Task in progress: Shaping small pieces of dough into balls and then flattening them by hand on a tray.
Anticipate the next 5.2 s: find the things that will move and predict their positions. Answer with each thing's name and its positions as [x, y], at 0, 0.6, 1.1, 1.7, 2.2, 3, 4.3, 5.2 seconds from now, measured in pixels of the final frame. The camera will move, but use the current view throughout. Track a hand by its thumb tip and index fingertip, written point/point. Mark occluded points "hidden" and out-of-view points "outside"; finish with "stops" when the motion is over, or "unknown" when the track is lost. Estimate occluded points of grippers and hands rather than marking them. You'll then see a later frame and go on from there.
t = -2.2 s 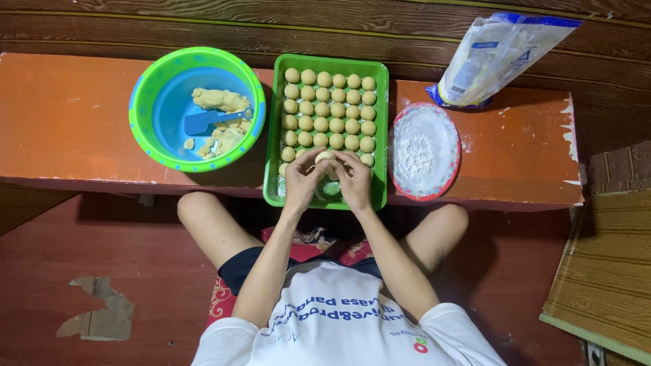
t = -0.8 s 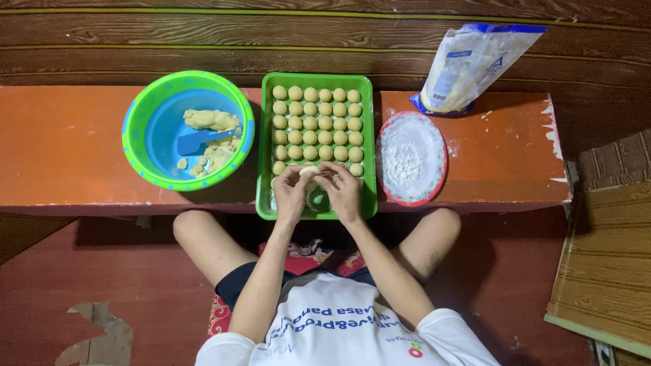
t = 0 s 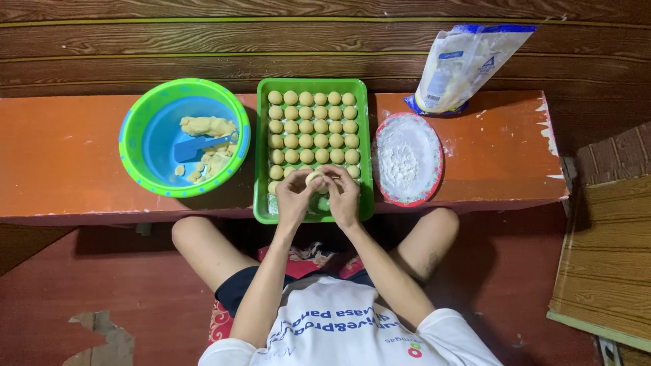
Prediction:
left hand: [322, 178]/[316, 171] [321, 176]/[318, 173] [315, 173]/[310, 166] stops
right hand: [324, 175]/[322, 165] [319, 175]/[324, 164] [314, 177]/[319, 165] [314, 178]/[319, 166] [311, 180]/[317, 168] [314, 179]/[321, 167] [324, 173]/[321, 166] [316, 178]/[323, 164]

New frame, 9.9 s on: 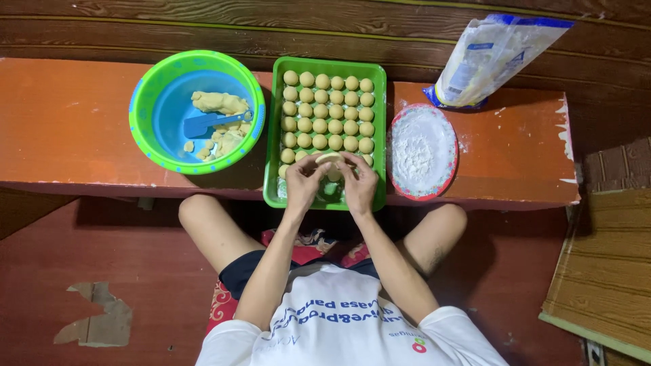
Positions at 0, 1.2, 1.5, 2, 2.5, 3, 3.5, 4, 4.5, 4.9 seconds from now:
left hand: [333, 163]/[328, 154] [328, 162]/[331, 159] [331, 164]/[330, 161] [324, 161]/[326, 159] [328, 161]/[329, 158] [332, 165]/[332, 166] [328, 163]/[332, 165] [329, 163]/[327, 158] [320, 160]/[328, 161] [326, 164]/[324, 154]

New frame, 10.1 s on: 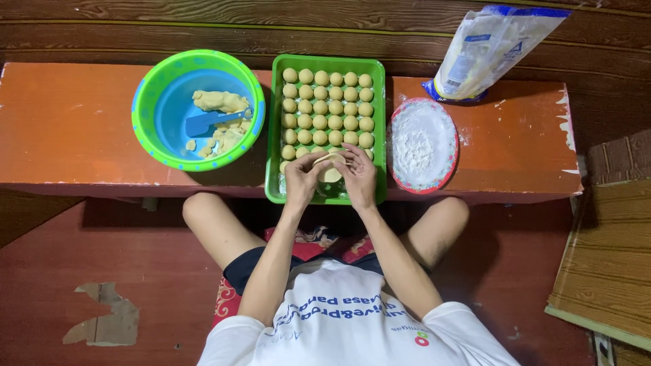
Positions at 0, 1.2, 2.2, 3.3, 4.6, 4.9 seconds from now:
left hand: [329, 159]/[329, 154] [328, 158]/[327, 156] [314, 149]/[329, 149] [330, 159]/[331, 151] [331, 161]/[332, 147] [322, 155]/[328, 151]

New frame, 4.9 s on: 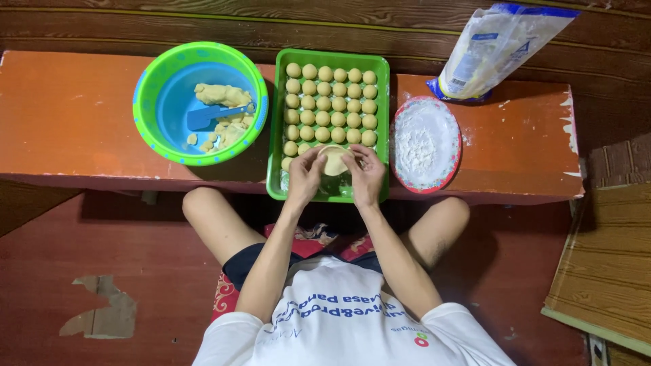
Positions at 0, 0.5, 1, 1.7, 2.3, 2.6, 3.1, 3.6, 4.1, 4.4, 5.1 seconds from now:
left hand: [325, 152]/[330, 147] [310, 149]/[316, 138] [321, 147]/[324, 144] [324, 153]/[327, 150] [327, 157]/[323, 141] [319, 147]/[323, 143] [324, 153]/[326, 151] [314, 148]/[323, 143] [310, 149]/[322, 144] [332, 155]/[332, 151] [325, 154]/[326, 151]
right hand: [340, 155]/[351, 143] [329, 156]/[336, 148] [337, 156]/[345, 145] [333, 157]/[341, 143] [349, 153]/[355, 140] [338, 156]/[354, 137] [336, 157]/[339, 151] [341, 154]/[341, 153] [329, 160]/[339, 146] [341, 156]/[343, 151] [335, 159]/[336, 154]

